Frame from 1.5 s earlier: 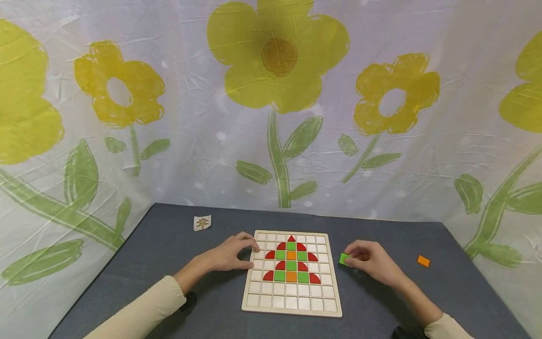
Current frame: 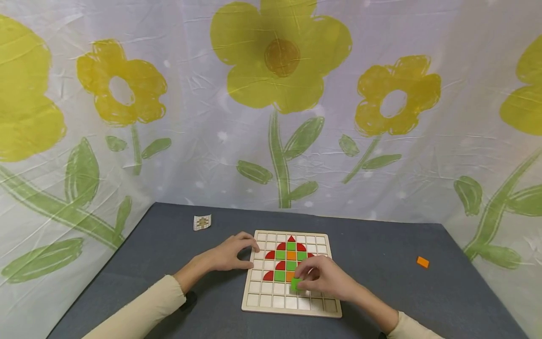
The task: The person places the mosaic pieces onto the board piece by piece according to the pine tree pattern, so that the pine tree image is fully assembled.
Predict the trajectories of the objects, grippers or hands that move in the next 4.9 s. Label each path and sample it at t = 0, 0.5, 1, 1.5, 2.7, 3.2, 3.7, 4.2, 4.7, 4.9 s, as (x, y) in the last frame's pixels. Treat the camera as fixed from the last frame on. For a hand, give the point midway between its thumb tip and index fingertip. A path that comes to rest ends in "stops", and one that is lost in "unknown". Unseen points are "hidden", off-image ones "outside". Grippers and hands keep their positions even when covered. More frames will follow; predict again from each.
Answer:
right hand: (289, 281) (283, 285) (283, 285) (289, 283) (357, 269) (389, 264) (409, 260) (415, 257) (412, 260) (412, 261)

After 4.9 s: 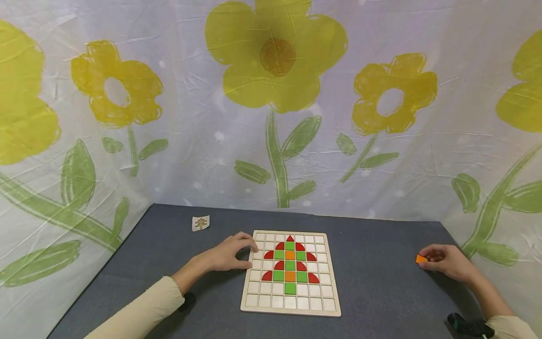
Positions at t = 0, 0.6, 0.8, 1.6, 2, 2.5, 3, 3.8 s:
orange square mosaic tile: (421, 259) (417, 259) (413, 257) (377, 262) (356, 271) (330, 281) (304, 296) (289, 301)
right hand: (410, 260) (407, 256) (402, 253) (368, 257) (349, 268) (324, 276) (297, 289) (283, 297)

